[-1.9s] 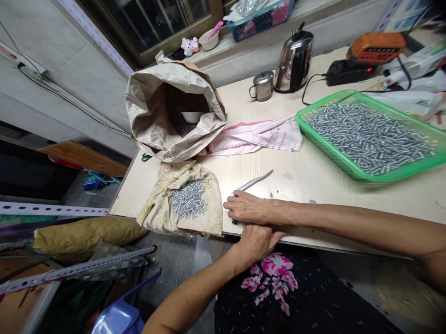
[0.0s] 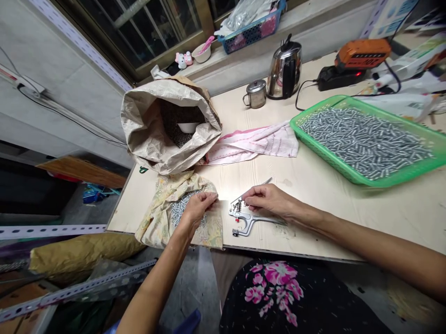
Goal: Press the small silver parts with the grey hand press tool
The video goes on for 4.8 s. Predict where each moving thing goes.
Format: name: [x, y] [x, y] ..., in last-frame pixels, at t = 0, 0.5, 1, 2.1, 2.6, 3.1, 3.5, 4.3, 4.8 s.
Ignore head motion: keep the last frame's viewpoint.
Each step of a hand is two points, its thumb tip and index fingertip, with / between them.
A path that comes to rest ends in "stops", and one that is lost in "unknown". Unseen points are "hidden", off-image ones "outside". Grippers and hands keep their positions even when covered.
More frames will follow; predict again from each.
small silver part: [242, 199] [246, 202] [249, 199] [252, 201] hidden hidden hidden hidden hidden
small silver part: [218, 198] [242, 203] [246, 203] [249, 202] [249, 202] [235, 222] [236, 224] [238, 227] [238, 227]
left hand: [219, 195]/[218, 200] [244, 205]/[246, 206] [250, 203]/[251, 206] [248, 201]/[253, 204] [251, 200]/[248, 204] [240, 220]/[235, 222] [240, 221]/[236, 226] [244, 226]/[237, 229] [245, 227]/[237, 231]
right hand: [242, 201]/[242, 201] [244, 200]/[241, 200] [249, 197]/[243, 197] [251, 200]/[245, 198] [260, 192]/[257, 190] [280, 214]/[276, 208] [272, 218]/[272, 225] [267, 219]/[266, 217] [266, 220]/[257, 194]

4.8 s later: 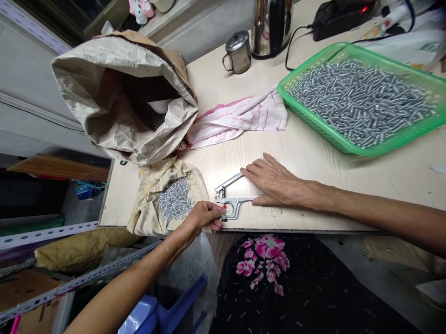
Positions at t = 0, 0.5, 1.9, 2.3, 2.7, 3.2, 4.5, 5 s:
grey metal hand press tool: [233, 198] [233, 198] [237, 188] [235, 188] [231, 205] [237, 200] stops
left hand: [231, 211]/[224, 215] [234, 207]/[229, 200] [262, 210]/[260, 189] [289, 238]/[275, 216] [272, 235]/[270, 216] [192, 206]/[193, 208] [225, 213]/[224, 217] [231, 217]/[224, 221]
right hand: [252, 201]/[242, 176] [252, 200]/[248, 185] [259, 184]/[257, 168] [220, 216]/[221, 220] [226, 205]/[221, 208] unknown

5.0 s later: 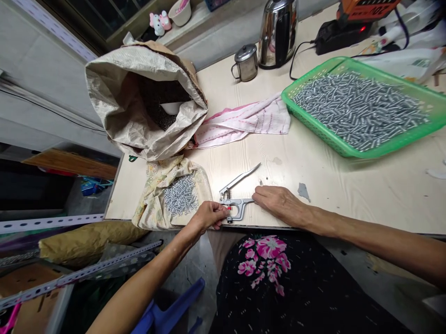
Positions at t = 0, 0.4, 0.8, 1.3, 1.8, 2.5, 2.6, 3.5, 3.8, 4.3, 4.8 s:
grey metal hand press tool: [238, 199] [239, 199] [240, 197] [241, 198] [240, 197] [252, 192] [254, 192] [240, 197] [241, 184] [236, 205] [239, 202]
left hand: [233, 213]/[226, 217] [233, 211]/[229, 215] [233, 209]/[231, 213] [236, 209]/[231, 213] [236, 209]/[231, 213] [257, 200]/[261, 184] [257, 198]/[259, 189] [279, 239]/[267, 209] [281, 242]/[266, 217] [204, 214]/[206, 211] [196, 201]/[196, 204]
right hand: [258, 198]/[261, 207] [261, 200]/[260, 206] [262, 199]/[262, 204] [258, 203]/[259, 198] [259, 202]/[253, 177] [265, 199]/[262, 188] [264, 194]/[264, 191] [256, 168]/[255, 168] [234, 216]/[240, 215] [231, 192]/[232, 194] [294, 166]/[290, 163]

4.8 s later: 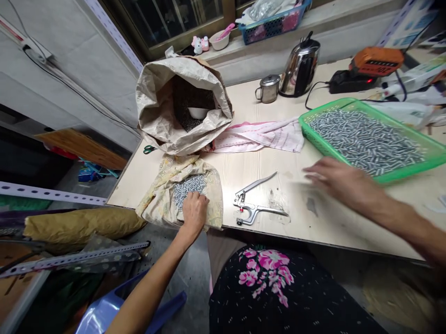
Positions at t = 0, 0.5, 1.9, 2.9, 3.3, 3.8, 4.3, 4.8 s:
grey metal hand press tool: [250, 205] [251, 203] [252, 204] [252, 204] [262, 200] [268, 200] [266, 197] [247, 200]
small silver part: hidden [228, 203] [241, 217] [240, 218] hidden hidden hidden hidden
left hand: [206, 199]/[204, 202] [225, 203]/[226, 203] [241, 216]/[239, 221] [240, 216]/[237, 221] [262, 212]/[266, 191] [270, 209]/[269, 200] [270, 206]/[271, 194] [285, 232]/[279, 208]
right hand: [310, 178]/[304, 175] [268, 206]/[267, 213] [269, 207]/[266, 213] [264, 211]/[265, 191] [272, 214]/[269, 194] [278, 204]/[278, 201] [273, 203]/[273, 193] [268, 179]/[265, 179]

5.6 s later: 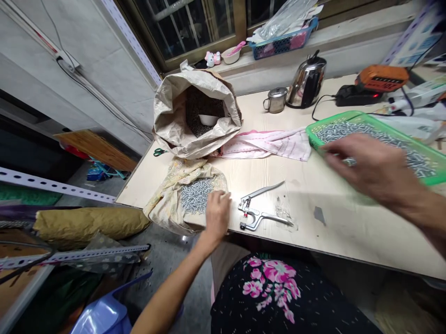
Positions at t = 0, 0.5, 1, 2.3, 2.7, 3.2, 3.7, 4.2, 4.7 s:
grey metal hand press tool: [256, 209] [256, 209] [256, 211] [257, 210] [257, 209] [262, 207] [276, 205] [275, 202] [259, 196]
small silver part: hidden hidden [241, 213] [246, 222] [247, 221] hidden hidden hidden hidden
left hand: [229, 201]/[234, 195] [209, 189]/[211, 192] [241, 213]/[238, 214] [255, 224]/[244, 226] [256, 223]/[245, 226] [264, 217]/[263, 203] [277, 214]/[278, 202] [277, 210]/[276, 202] [269, 257]/[269, 236]
right hand: [323, 159]/[315, 158] [291, 203]/[289, 205] [267, 220]/[265, 196] [270, 215]/[270, 205] [272, 219]/[261, 189] [273, 215]/[263, 191] [283, 211]/[283, 205] [281, 208]/[282, 199] [249, 226]/[253, 225]

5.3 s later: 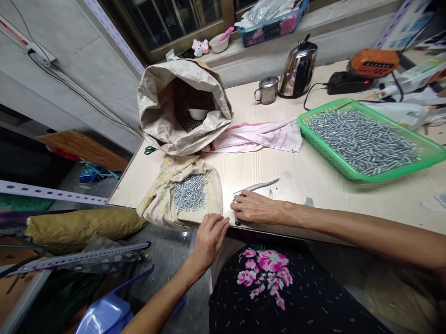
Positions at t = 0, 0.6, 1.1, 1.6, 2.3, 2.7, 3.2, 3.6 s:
grey metal hand press tool: [248, 192] [245, 208] [250, 197] [257, 195] [252, 194] stops
small silver part: hidden hidden [215, 195] [220, 198] [240, 200] [243, 201] stops
left hand: [227, 227]/[232, 221] [205, 195]/[205, 196] [213, 195]/[215, 195] [219, 199]/[220, 198] [240, 200]/[239, 201] [243, 202]/[241, 204] [242, 205]/[240, 208] [244, 203]/[240, 211]
right hand: [239, 216]/[244, 217] [238, 202]/[240, 200] [261, 203]/[265, 206] [271, 202]/[273, 205] [264, 197]/[266, 199] [266, 197]/[269, 201] stops

